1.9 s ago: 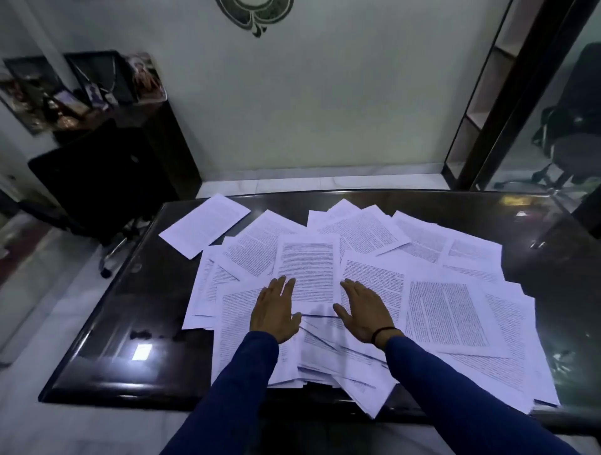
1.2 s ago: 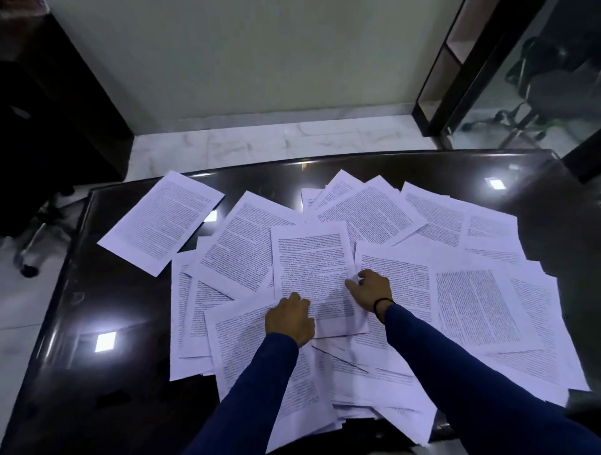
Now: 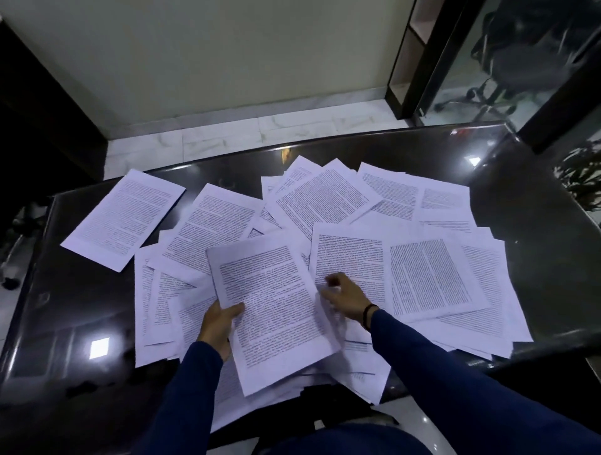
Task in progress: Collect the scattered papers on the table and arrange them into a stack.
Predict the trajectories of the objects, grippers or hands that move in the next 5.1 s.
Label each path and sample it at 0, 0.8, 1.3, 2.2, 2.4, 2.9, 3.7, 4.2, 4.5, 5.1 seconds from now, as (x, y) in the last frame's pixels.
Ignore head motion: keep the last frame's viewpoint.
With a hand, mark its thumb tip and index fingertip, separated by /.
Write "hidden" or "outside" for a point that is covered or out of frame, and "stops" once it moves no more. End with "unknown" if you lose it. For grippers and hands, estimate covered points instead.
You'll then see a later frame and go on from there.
stack of printed sheets: (272, 310) (262, 307) (245, 300) (290, 295) (273, 289) (235, 270) (228, 280) (237, 285) (247, 301) (252, 275)
printed paper sheet: (350, 266) (350, 283) (350, 257) (286, 290) hidden hidden hidden hidden hidden hidden
printed paper sheet: (324, 199) (324, 199) (324, 199) (324, 199) (324, 199) (319, 194) (325, 202) (293, 222) (262, 268) (249, 268)
left hand: (246, 305)/(244, 293) (237, 302)/(233, 287) (216, 291)/(211, 276) (260, 278)/(258, 269) (243, 279)/(238, 273) (210, 268)/(204, 262) (201, 278)/(195, 272) (204, 283)/(201, 273) (204, 287)/(204, 277) (215, 269)/(214, 264)
right hand: (328, 289)/(334, 283) (363, 289)/(402, 275) (368, 264)/(371, 260) (313, 280)/(313, 268) (302, 269)/(307, 266) (311, 226)/(324, 243) (320, 239)/(322, 237) (326, 252)/(317, 253) (304, 268)/(308, 270) (274, 249)/(280, 245)

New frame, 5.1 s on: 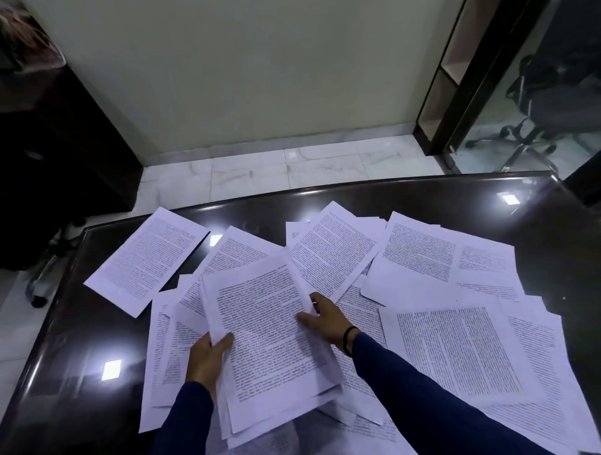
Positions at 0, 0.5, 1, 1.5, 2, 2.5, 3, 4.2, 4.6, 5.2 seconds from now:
stack of printed sheets: (270, 342) (242, 324) (225, 329) (262, 363) (312, 388) (341, 383) (344, 353) (354, 325) (321, 366) (380, 363)
printed paper sheet: (331, 249) (326, 246) (317, 269) (291, 416) (322, 405) hidden hidden hidden hidden hidden
printed paper sheet: (455, 352) (455, 352) (455, 352) (455, 352) (455, 352) (455, 352) (445, 354) (357, 318) hidden hidden
left hand: (231, 331)/(231, 324) (207, 322)/(208, 316) (180, 326)/(185, 316) (240, 350)/(250, 344) (261, 358)/(268, 346) (314, 348)/(312, 344) (326, 320)/(324, 317) (314, 303)/(329, 303) (281, 336)/(285, 321) (352, 330)/(350, 322)
right hand: (296, 312)/(303, 306) (324, 286)/(336, 288) (374, 275)/(372, 275) (303, 303)/(289, 313) (305, 329)/(328, 284) (381, 352)/(380, 349) (479, 345)/(526, 336) (398, 314)/(394, 293) (364, 307)/(358, 293) (495, 356)/(500, 356)

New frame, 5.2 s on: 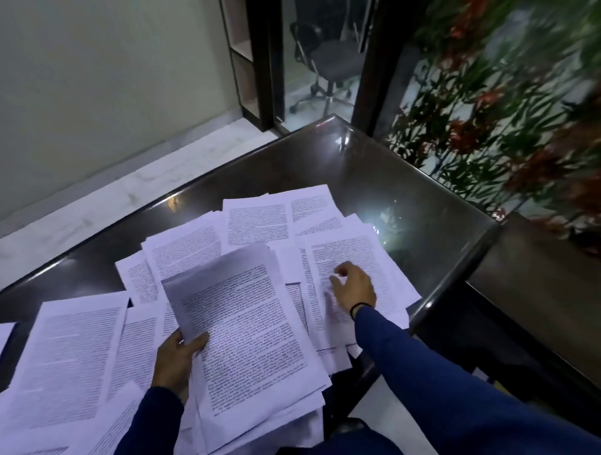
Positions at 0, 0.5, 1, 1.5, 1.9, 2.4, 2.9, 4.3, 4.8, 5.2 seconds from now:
stack of printed sheets: (246, 342) (271, 323) (261, 316) (207, 376) (178, 360) (173, 335) (149, 349) (133, 451) (125, 446) outside
printed paper sheet: (346, 277) (357, 277) (326, 270) hidden hidden hidden hidden hidden hidden hidden
printed paper sheet: (257, 228) (257, 228) (257, 228) (257, 228) (257, 228) (254, 240) (225, 239) hidden hidden hidden
printed paper sheet: hidden hidden hidden hidden hidden (249, 330) (249, 330) (223, 328) (233, 325) (212, 296)
left hand: (206, 331)/(205, 324) (236, 310)/(232, 301) (217, 302)/(217, 288) (154, 377)/(150, 356) (131, 365)/(124, 353) (132, 337)/(126, 329) (99, 361)/(93, 350) outside outside outside
right hand: (331, 277)/(335, 275) (378, 276)/(388, 271) (314, 283)/(308, 272) (220, 340)/(215, 315) (221, 296)/(223, 294) (271, 248)/(298, 229) (252, 245)/(251, 239) (227, 354)/(261, 313) (243, 347)/(260, 335) (244, 312)/(245, 313)

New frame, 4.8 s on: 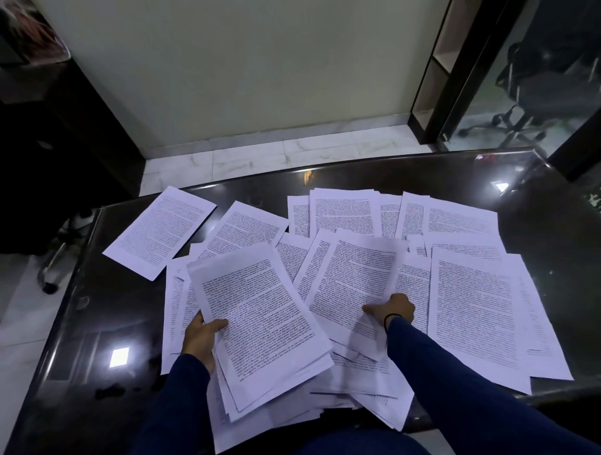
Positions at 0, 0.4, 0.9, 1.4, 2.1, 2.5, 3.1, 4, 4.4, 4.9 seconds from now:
stack of printed sheets: (260, 322) (248, 320) (278, 314) (271, 313) (251, 295) (213, 297) (257, 324) (226, 349) (208, 350) (225, 320)
printed paper sheet: (355, 289) (353, 255) (284, 303) hidden hidden hidden hidden hidden hidden hidden
printed paper sheet: (315, 263) (315, 263) (315, 263) (345, 276) (333, 261) (322, 269) (294, 327) hidden hidden hidden
printed paper sheet: (291, 255) (291, 255) (291, 255) (291, 255) (291, 255) (291, 255) (291, 255) (291, 255) (277, 270) (299, 253)
left hand: (228, 322)/(223, 305) (216, 312)/(212, 293) (232, 304)/(234, 289) (238, 308)/(229, 295) (212, 292)/(208, 278) (179, 291)/(184, 275) (225, 286)/(229, 283) (192, 352)/(188, 345) (175, 358)/(169, 351) (191, 316)/(185, 308)
right hand: (364, 309)/(382, 309) (383, 281)/(382, 283) (316, 308)/(321, 307) (330, 301)/(344, 294) (355, 268)/(355, 266) (339, 269)/(336, 265) (307, 295)/(307, 296) (281, 292)/(295, 295) (284, 279)/(305, 288) (332, 254)/(330, 250)

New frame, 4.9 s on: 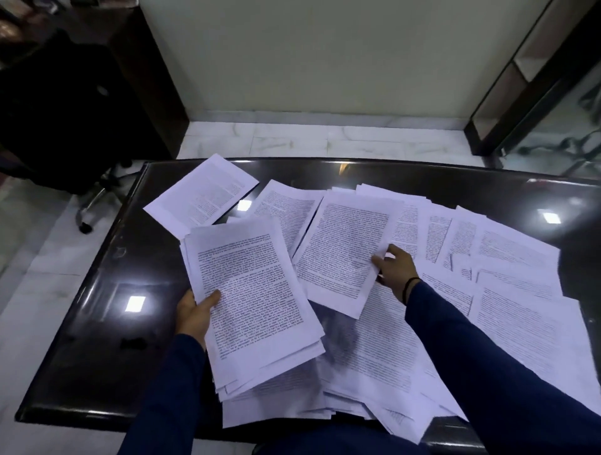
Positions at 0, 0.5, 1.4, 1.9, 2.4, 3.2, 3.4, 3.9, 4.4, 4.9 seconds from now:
stack of printed sheets: (254, 302) (282, 291) (292, 293) (315, 297) (298, 332) (201, 311) (206, 304) (209, 303) (232, 223) (272, 273)
printed paper sheet: (343, 251) (395, 254) (362, 265) (324, 282) hidden hidden hidden hidden hidden hidden
printed paper sheet: (284, 208) (284, 208) (284, 208) (284, 208) (284, 208) (284, 208) (234, 190) (244, 191) (220, 140) hidden
left hand: (222, 292)/(218, 282) (252, 274)/(247, 263) (278, 270)/(281, 258) (275, 279)/(277, 265) (261, 311)/(254, 296) (167, 308)/(162, 296) (170, 301)/(167, 289) (174, 296)/(171, 287) (202, 202)/(197, 187) (234, 255)/(217, 236)
right hand: (374, 258)/(372, 254) (430, 270)/(425, 264) (337, 254)/(328, 263) (346, 265)/(382, 238) (324, 312)/(326, 301) (270, 250)/(309, 230) (274, 250)/(313, 234) (307, 227)/(310, 228) (291, 233)/(285, 221) (306, 256)/(302, 239)

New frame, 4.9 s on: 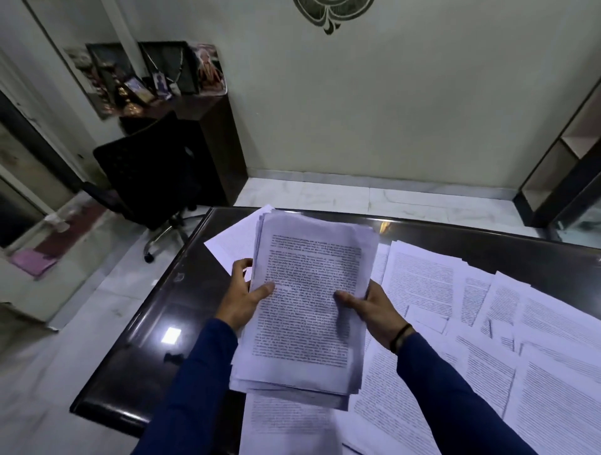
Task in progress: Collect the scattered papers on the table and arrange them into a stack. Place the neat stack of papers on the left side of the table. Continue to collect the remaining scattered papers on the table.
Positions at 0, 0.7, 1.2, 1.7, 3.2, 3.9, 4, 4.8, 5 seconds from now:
stack of printed sheets: (305, 305) (193, 297) (143, 291) (145, 298) (150, 304) (159, 345) (168, 352) (182, 343) (182, 343)
left hand: (276, 283)/(264, 267) (146, 333)/(142, 324) (103, 314)/(95, 307) (104, 315)/(92, 302) (65, 293)/(71, 285) (110, 341)/(118, 325) (115, 349)/(130, 331) (157, 298)/(155, 296) (186, 256)/(186, 254)
right hand: (336, 293)/(334, 279) (214, 299)/(218, 292) (153, 285)/(159, 274) (153, 299)/(146, 280) (155, 262)/(156, 261) (174, 319)/(179, 310) (185, 335)/(189, 324) (204, 304)/(218, 309) (224, 268)/(234, 274)

